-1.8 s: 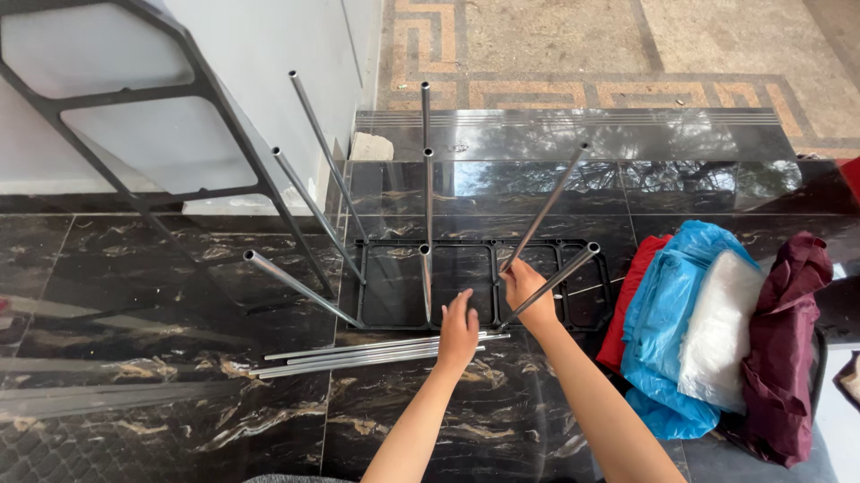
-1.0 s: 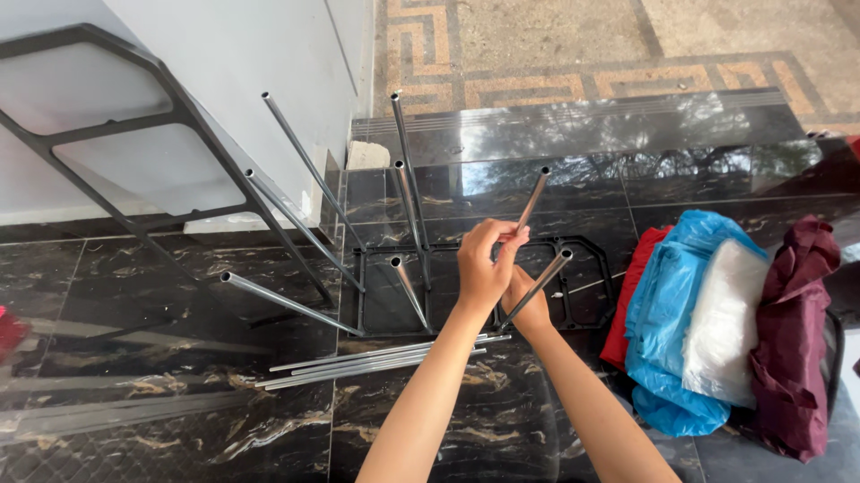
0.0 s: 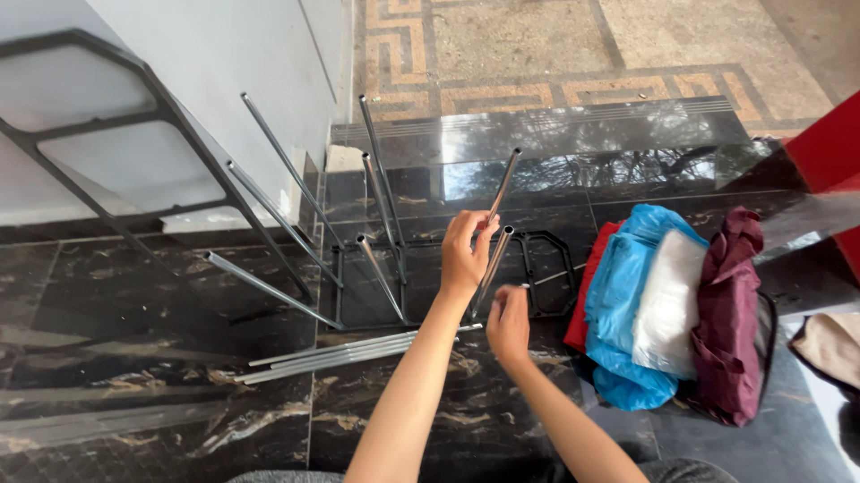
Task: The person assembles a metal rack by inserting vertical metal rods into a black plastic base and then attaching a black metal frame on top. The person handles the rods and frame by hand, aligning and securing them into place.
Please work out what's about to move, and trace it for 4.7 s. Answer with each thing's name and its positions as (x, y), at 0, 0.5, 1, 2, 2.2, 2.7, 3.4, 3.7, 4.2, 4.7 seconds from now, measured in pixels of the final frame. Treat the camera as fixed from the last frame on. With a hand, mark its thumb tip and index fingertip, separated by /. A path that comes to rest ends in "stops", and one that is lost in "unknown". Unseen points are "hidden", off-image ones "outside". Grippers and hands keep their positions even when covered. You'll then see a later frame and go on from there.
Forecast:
silver metal rod: (494, 208) (431, 204) stops
silver metal rod: (349, 361) (349, 361) (356, 372) (633, 308) (605, 269) (467, 267) (467, 239) (503, 183) (568, 221) (518, 174)
black plastic rack base: (450, 280) (450, 280) (450, 280) (450, 280) (450, 280) (452, 284) (431, 287) stops
left hand: (492, 225)/(491, 222) (439, 328)/(443, 309) (416, 366)/(413, 362) (456, 352)/(464, 346) (455, 328)/(455, 325) (453, 325)/(456, 324) (426, 328)/(430, 326) stops
right hand: (496, 305)/(500, 295) (466, 357)/(459, 344) (475, 365)/(462, 354) (528, 328)/(529, 323) (523, 318)/(529, 313) (530, 323)/(534, 323) (510, 316)/(512, 321) (511, 285)/(512, 291) (459, 245)/(457, 241) (441, 231)/(442, 231)

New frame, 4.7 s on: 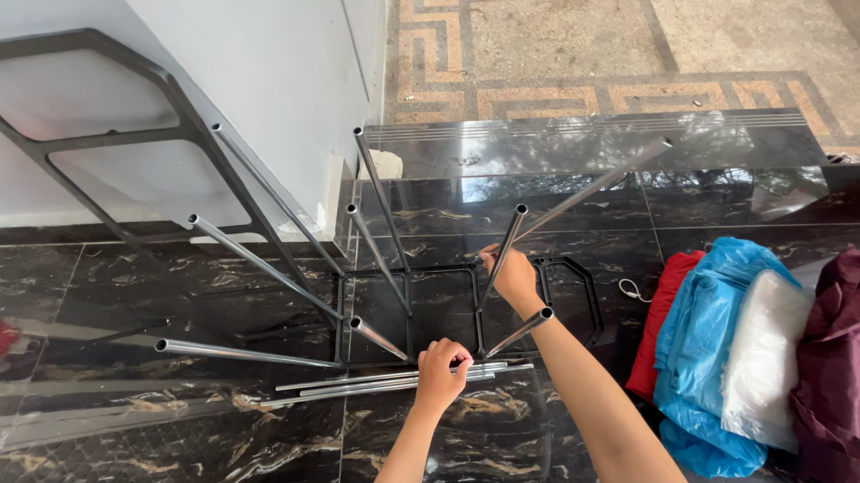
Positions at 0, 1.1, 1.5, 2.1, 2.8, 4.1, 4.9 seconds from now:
silver metal rod: (578, 197) (502, 187) (510, 190) (507, 182) (511, 189) (532, 216) (532, 216)
silver metal rod: (396, 385) (396, 385) (396, 385) (396, 385) (396, 385) (387, 446) (454, 446)
left hand: (470, 362)/(467, 362) (499, 207)/(488, 177) (518, 186)/(521, 171) (513, 175)/(518, 174) (509, 179)/(515, 173) (458, 414)/(461, 397) (495, 422)/(499, 420)
right hand: (482, 254)/(483, 254) (479, 259)/(482, 260) (480, 259)/(486, 262) (480, 259)/(481, 257) (485, 278)/(487, 256) (493, 403)/(497, 397) (544, 430)/(547, 424)

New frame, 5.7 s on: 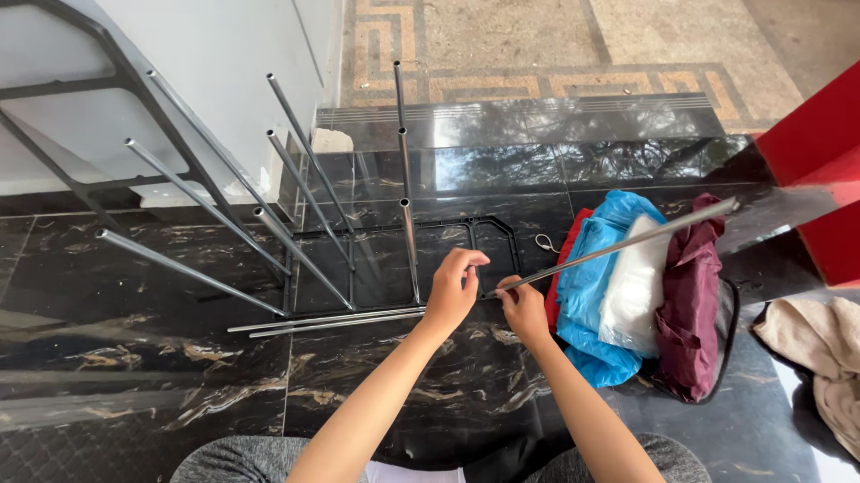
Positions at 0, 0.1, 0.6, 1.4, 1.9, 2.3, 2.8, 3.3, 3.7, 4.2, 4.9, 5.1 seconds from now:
silver metal rod: (609, 250) (603, 256) (595, 242) (526, 247) (533, 247) (537, 248) (527, 252) stops
silver metal rod: (356, 323) (356, 323) (356, 323) (356, 323) (356, 323) (356, 323) (356, 323) (375, 337) (376, 327) (406, 335) (607, 165) (561, 171)
left hand: (472, 273)/(481, 262) (470, 281)/(478, 265) (465, 308)/(472, 291) (559, 190)/(567, 211) (573, 195)/(575, 202) (570, 200)/(579, 198) (570, 198)/(587, 191) (501, 262)/(501, 214) (423, 338)/(431, 318) (458, 353)/(463, 349) (470, 249)/(479, 235) (467, 257)/(467, 235)
right hand: (499, 291)/(502, 286) (499, 290)/(500, 284) (495, 291)/(497, 285) (486, 306)/(493, 302) (488, 311)/(495, 303) (492, 304)/(498, 300) (465, 329)/(468, 320) (478, 351)/(471, 338) (500, 354)/(490, 339) (469, 349)/(467, 337) (556, 196)/(549, 191) (507, 216)/(505, 213)

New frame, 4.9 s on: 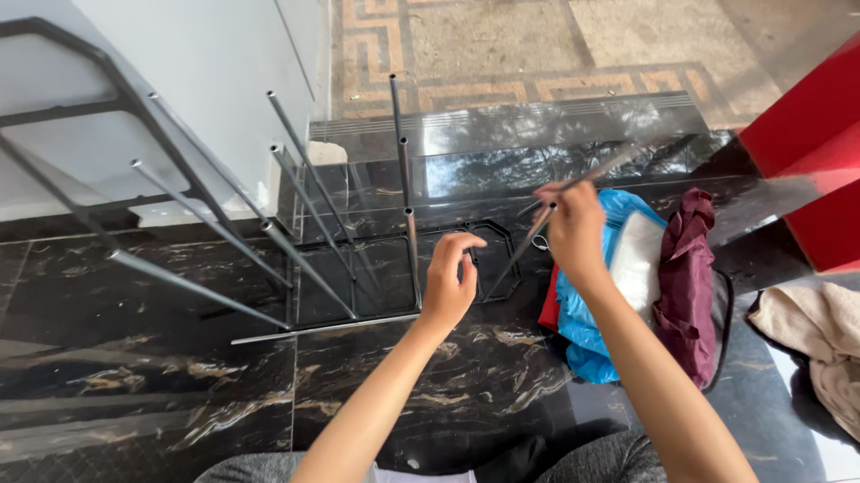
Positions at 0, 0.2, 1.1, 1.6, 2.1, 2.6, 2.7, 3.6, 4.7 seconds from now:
silver metal rod: (598, 170) (548, 170) (525, 169) (507, 180) (510, 179) (499, 192) (499, 194) (520, 201) (520, 201)
silver metal rod: (332, 327) (332, 327) (332, 327) (332, 327) (332, 327) (332, 327) (332, 327) (334, 336) (417, 285)
left hand: (467, 259)/(476, 244) (463, 266)/(462, 243) (474, 261)/(472, 256) (478, 255)/(474, 254) (480, 257)/(475, 257) (475, 262)/(473, 258) (470, 266)/(471, 254) (373, 345)/(380, 327) (448, 387)/(460, 383)
right hand: (549, 202)/(542, 198) (501, 223)/(499, 220) (483, 231)/(486, 229) (476, 233)/(480, 227) (510, 171)/(515, 171) (498, 174)/(499, 180) (502, 176)/(503, 183) (466, 341)/(464, 332) (472, 353)/(473, 345)

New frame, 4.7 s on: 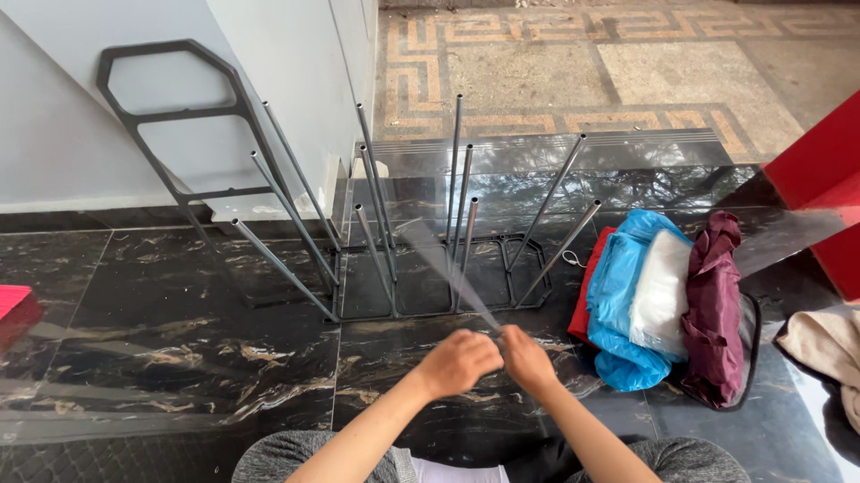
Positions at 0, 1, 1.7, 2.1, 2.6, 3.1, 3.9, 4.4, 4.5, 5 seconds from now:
silver metal rod: (454, 279) (632, 191) (586, 160) (567, 160) (554, 161) (551, 146) (539, 153) (542, 153) (543, 153) (526, 164)
left hand: (484, 364)/(495, 360) (499, 286)/(488, 256) (499, 258)/(494, 235) (498, 263)/(492, 239) (490, 252)/(490, 232) (549, 160)/(544, 142) (545, 153)/(545, 150) (547, 155)/(548, 153) (545, 155)/(547, 153) (521, 190)/(510, 166)
right hand: (503, 343)/(504, 336) (532, 236)/(533, 229) (517, 221)/(516, 218) (513, 224)/(512, 220) (512, 223)/(512, 219) (511, 229)/(513, 222) (507, 240)/(511, 235) (500, 241)/(506, 227) (501, 243)/(505, 233) (544, 258)/(537, 245)

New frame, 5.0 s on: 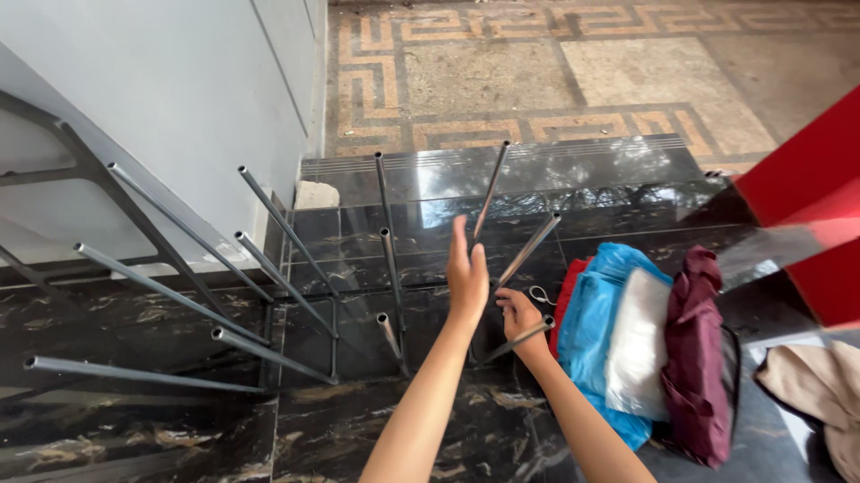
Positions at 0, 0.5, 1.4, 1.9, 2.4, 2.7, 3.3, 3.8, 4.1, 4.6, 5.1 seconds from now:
silver metal rod: (521, 259) (521, 259) (521, 259) (494, 271) stops
silver metal rod: (482, 215) (482, 215) (482, 215) (482, 215) (482, 215) (482, 215) (483, 218) (476, 220) (470, 234) stops
left hand: (475, 244)/(462, 216) (481, 347)/(487, 327) (496, 362)/(500, 365) (491, 297)/(485, 275) (490, 284)/(491, 282) (466, 271)/(457, 246) (479, 229)/(483, 222) (473, 234)/(473, 220) (455, 342)/(469, 312) (400, 394)/(395, 362) (414, 358)/(414, 349)
right hand: (509, 307)/(502, 293) (573, 340)/(549, 302) (551, 310)/(535, 336) (496, 231)/(507, 230) (505, 200)/(513, 241) (524, 202)/(505, 212) (491, 170)/(481, 172) (489, 180)/(480, 167) (540, 188)/(534, 150) (420, 341)/(425, 298) (391, 318)/(390, 325)

